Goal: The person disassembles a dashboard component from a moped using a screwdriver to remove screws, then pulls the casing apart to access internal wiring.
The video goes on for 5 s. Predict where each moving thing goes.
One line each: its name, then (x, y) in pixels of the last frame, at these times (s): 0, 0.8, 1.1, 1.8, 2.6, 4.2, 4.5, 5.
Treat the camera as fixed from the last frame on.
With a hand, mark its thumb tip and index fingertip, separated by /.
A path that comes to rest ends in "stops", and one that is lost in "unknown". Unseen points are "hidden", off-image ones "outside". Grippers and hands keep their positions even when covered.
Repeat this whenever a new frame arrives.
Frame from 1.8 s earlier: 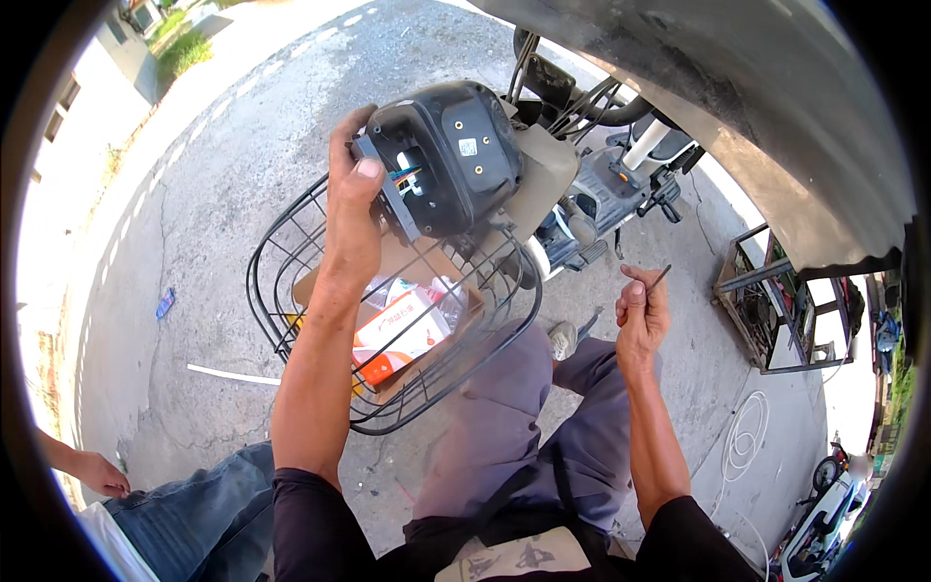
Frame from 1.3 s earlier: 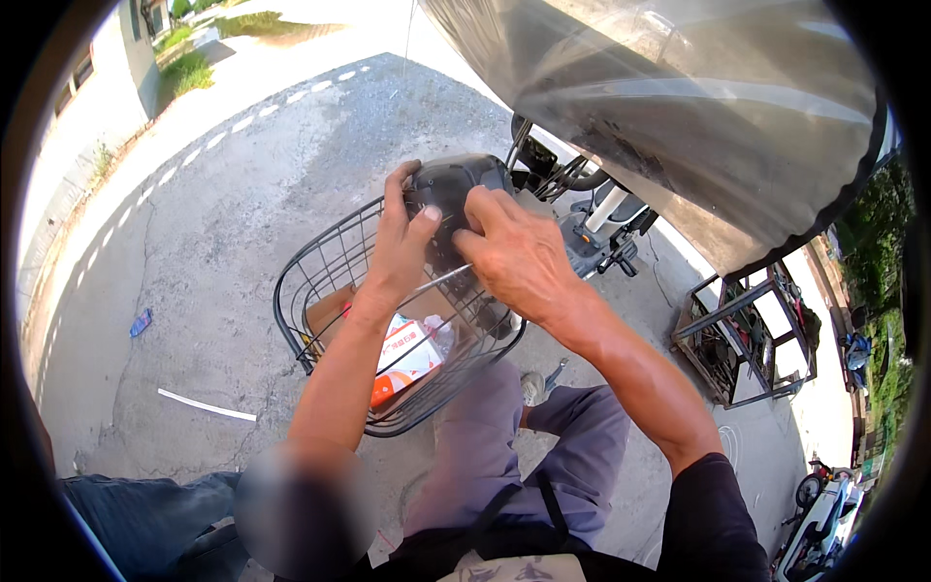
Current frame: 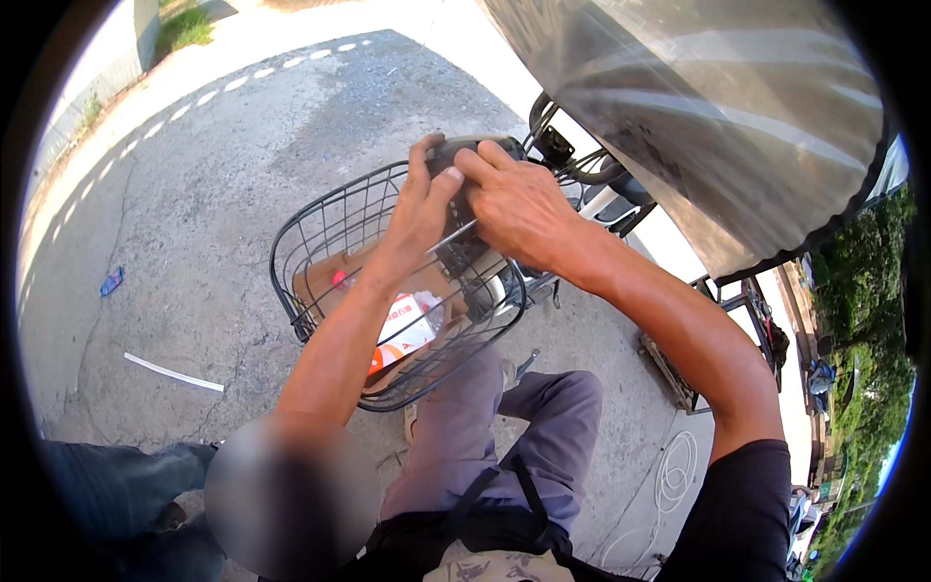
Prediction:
black plastic dashboard casing: (463, 196) (461, 198) (466, 201) (470, 192) (444, 182) (468, 179) (474, 185) (493, 191)
screwdriver with red handle: (458, 233) (463, 232) (467, 236) (463, 237) hidden (551, 442) (561, 438) (588, 322)
left hand: (453, 170)/(441, 139) (452, 164)/(438, 139) (453, 168)/(440, 139) (439, 157)/(435, 139) (401, 149)/(404, 140) (432, 151)/(423, 132) (452, 162)/(429, 137) (508, 203)/(451, 142)
right hand: (485, 210)/(484, 201) (492, 205)/(491, 199) (492, 211)/(488, 202) (485, 206)/(483, 198) (511, 305)/(512, 308) (571, 425)/(557, 421) (578, 420)/(566, 413) (548, 320)/(578, 273)

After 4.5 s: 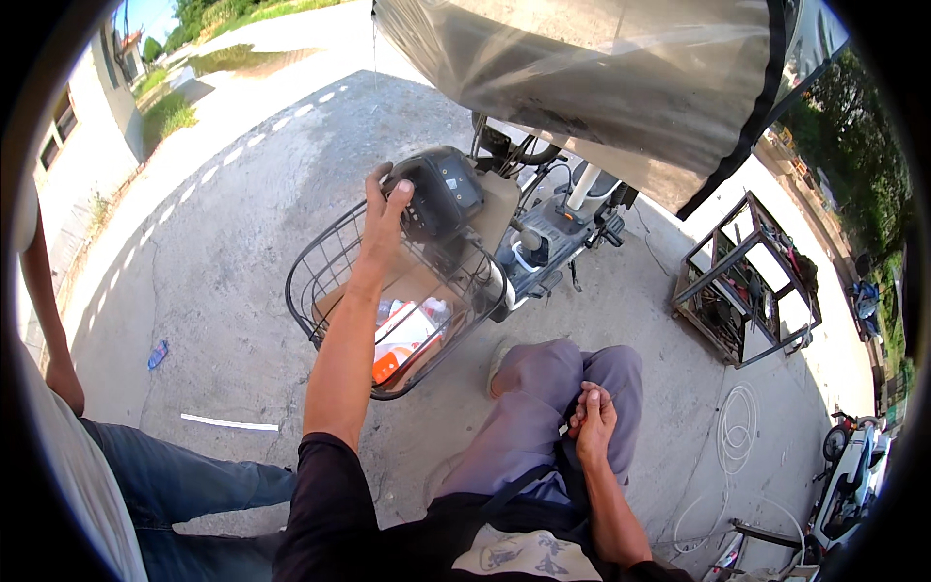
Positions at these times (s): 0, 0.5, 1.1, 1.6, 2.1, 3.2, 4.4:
black plastic dashboard casing: (435, 195) (446, 196) (482, 199) (515, 200) (519, 206) (521, 209) (508, 212)
black headlight unit with lens: hidden hidden hidden (477, 192) (480, 201) (476, 212) (458, 197)
screwdriver with red handle: (583, 410) (562, 287) (515, 234) hidden hidden (536, 241) (539, 229)
left hand: (406, 182)/(391, 166) (456, 202)/(404, 166) (478, 237)/(430, 171) (476, 234)/(470, 196) (481, 243)/(455, 186) (488, 259)/(453, 178) (442, 202)/(442, 176)
right hand: (595, 389)/(584, 385) (521, 293)/(543, 245) (481, 256)/(532, 180) (503, 234)/(554, 183) (496, 244)/(549, 185) (491, 256)/(547, 186) (493, 235)/(545, 186)

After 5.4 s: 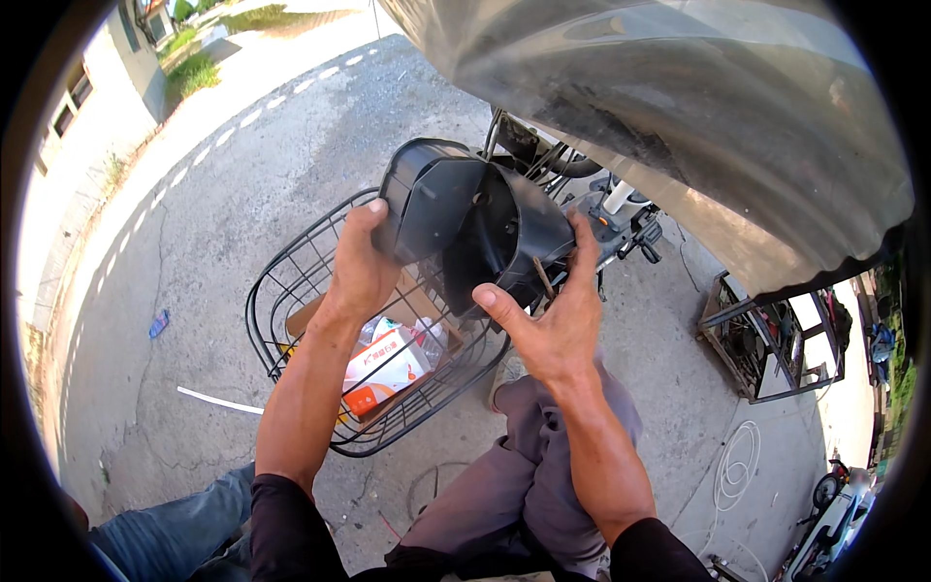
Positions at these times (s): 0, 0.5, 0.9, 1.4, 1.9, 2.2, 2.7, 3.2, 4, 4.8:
black plastic dashboard casing: (512, 240) (506, 242) (503, 241) (514, 244) (543, 241) (485, 245) (413, 203) (398, 215) (441, 230) (525, 254)
black headlight unit with lens: (429, 199) (420, 192) (427, 192) (448, 219) (483, 239) (434, 232) hidden hidden hidden (476, 241)
screwdriver with red handle: (545, 281) (530, 285) (538, 286) (554, 286) (511, 284) (481, 283) (427, 281) (475, 249) (528, 214) (551, 227)
left hand: (378, 200)/(425, 187) (371, 186)/(421, 173) (376, 187)/(425, 178) (420, 232)/(441, 185) (478, 304)/(445, 195) (418, 276)/(423, 204) (338, 213)/(383, 198) (334, 203)/(372, 190) (367, 242)/(413, 195) (471, 308)/(448, 217)
right hand: (475, 293)/(574, 216) (466, 299)/(569, 218) (472, 298)/(574, 218) (493, 294)/(577, 225) (497, 304)/(578, 233) (439, 326)/(534, 239) (414, 249)/(428, 192) (475, 200)/(472, 229) (493, 191)/(488, 204) (499, 313)/(534, 186)

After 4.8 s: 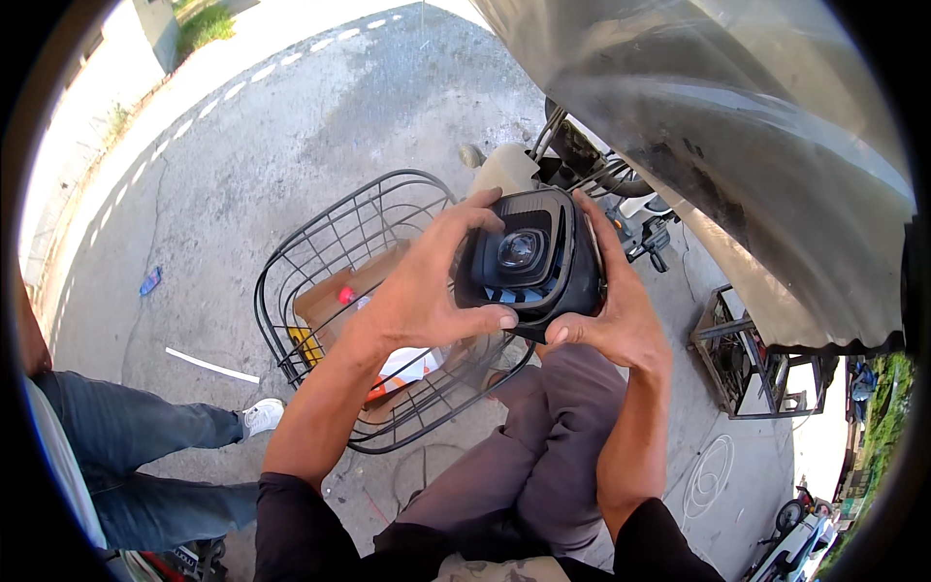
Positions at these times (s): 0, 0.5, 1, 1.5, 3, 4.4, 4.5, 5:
black plastic dashboard casing: (570, 274) (543, 255) (528, 251) (529, 249) (528, 248) (526, 249) (526, 248) (506, 243)
black headlight unit with lens: (521, 252) (495, 230) (481, 187) (476, 184) (477, 183) (478, 183) (480, 191) (460, 228)
screwdriver with red handle: (593, 246) (614, 264) (624, 262) (627, 252) (626, 254) (624, 254) (624, 256) (591, 272)
left hand: (507, 320)/(494, 222) (464, 226)/(470, 204) (424, 175)/(469, 199) (411, 167)/(471, 194) (412, 167)/(473, 194) (417, 169)/(473, 196) (426, 182)/(470, 202) (487, 305)/(474, 221)
right hand: (542, 334)/(582, 200) (567, 279)/(583, 206) (585, 270)/(583, 203) (581, 272)/(583, 201) (584, 273)/(583, 201) (577, 274)/(582, 199) (573, 276)/(581, 199) (512, 279)/(558, 199)

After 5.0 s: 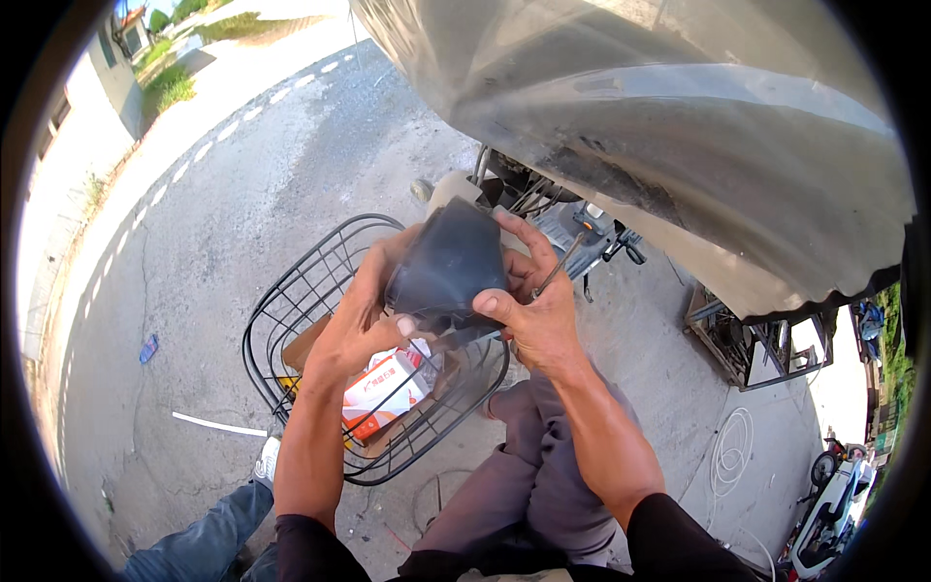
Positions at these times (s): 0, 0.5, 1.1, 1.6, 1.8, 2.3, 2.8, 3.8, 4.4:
black plastic dashboard casing: (454, 272) (421, 259) (361, 245) (396, 238) (415, 246) (427, 246) (419, 276) (453, 295) (453, 295)
black headlight unit with lens: (407, 266) hidden hidden hidden hidden hidden (479, 282) (517, 284) (523, 282)
screwdriver with red handle: (544, 284) (531, 247) hidden hidden hidden (509, 243) (517, 255) (534, 271) (539, 268)
left hand: (439, 334)/(423, 256) (378, 281)/(374, 223) (291, 228)/(329, 213) (365, 257)/(351, 190) (397, 303)/(388, 207) (434, 339)/(457, 309) (436, 394)/(463, 363) (446, 213)/(436, 230) (457, 215)/(454, 227)
right hand: (464, 305)/(503, 219) (494, 249)/(486, 239) (470, 222)/(471, 206) (488, 210)/(485, 189) (485, 207)/(482, 183) (492, 250)/(493, 238) (498, 263)/(503, 225) (517, 278)/(500, 241) (516, 296)/(501, 235)

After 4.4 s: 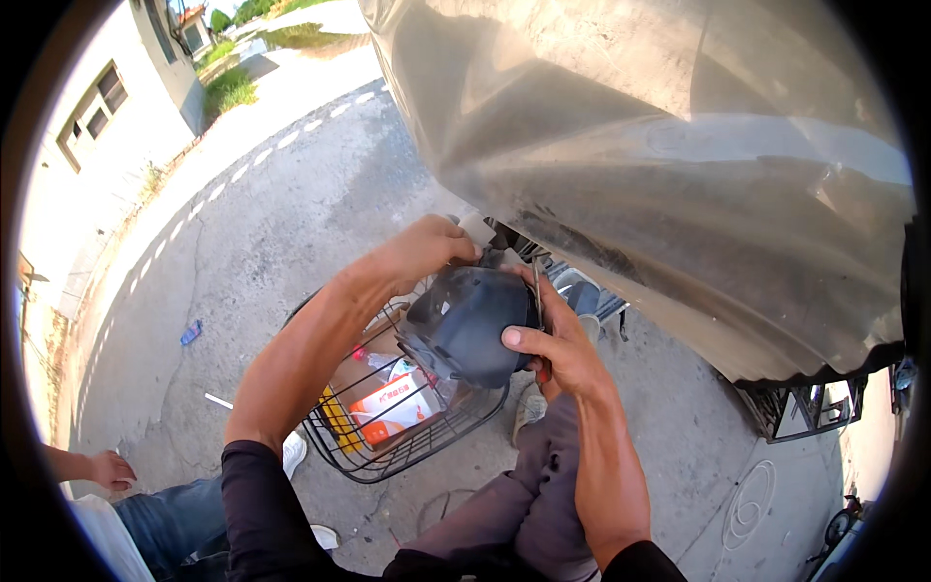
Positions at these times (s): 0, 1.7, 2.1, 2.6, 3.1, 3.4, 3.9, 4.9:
black plastic dashboard casing: (463, 326) (459, 323) (445, 316) (418, 296) (402, 281) (409, 286) (415, 292) (412, 273)
black headlight unit with lens: (524, 320) (524, 322) (514, 312) (485, 311) (478, 315) (480, 317) (484, 323) (469, 322)
left hand: (476, 251)/(474, 262) (469, 246)/(480, 252) (472, 293)/(471, 249) (447, 280)/(474, 248) (413, 222)/(426, 227) (427, 232)/(459, 240) (433, 246)/(466, 248) (389, 312)/(395, 288)
right hand: (509, 334)/(512, 274) (501, 350)/(510, 274) (485, 328)/(507, 267) (488, 307)/(506, 263) (517, 291)/(511, 266) (512, 298)/(512, 271) (517, 307)/(519, 269) (496, 324)/(503, 280)

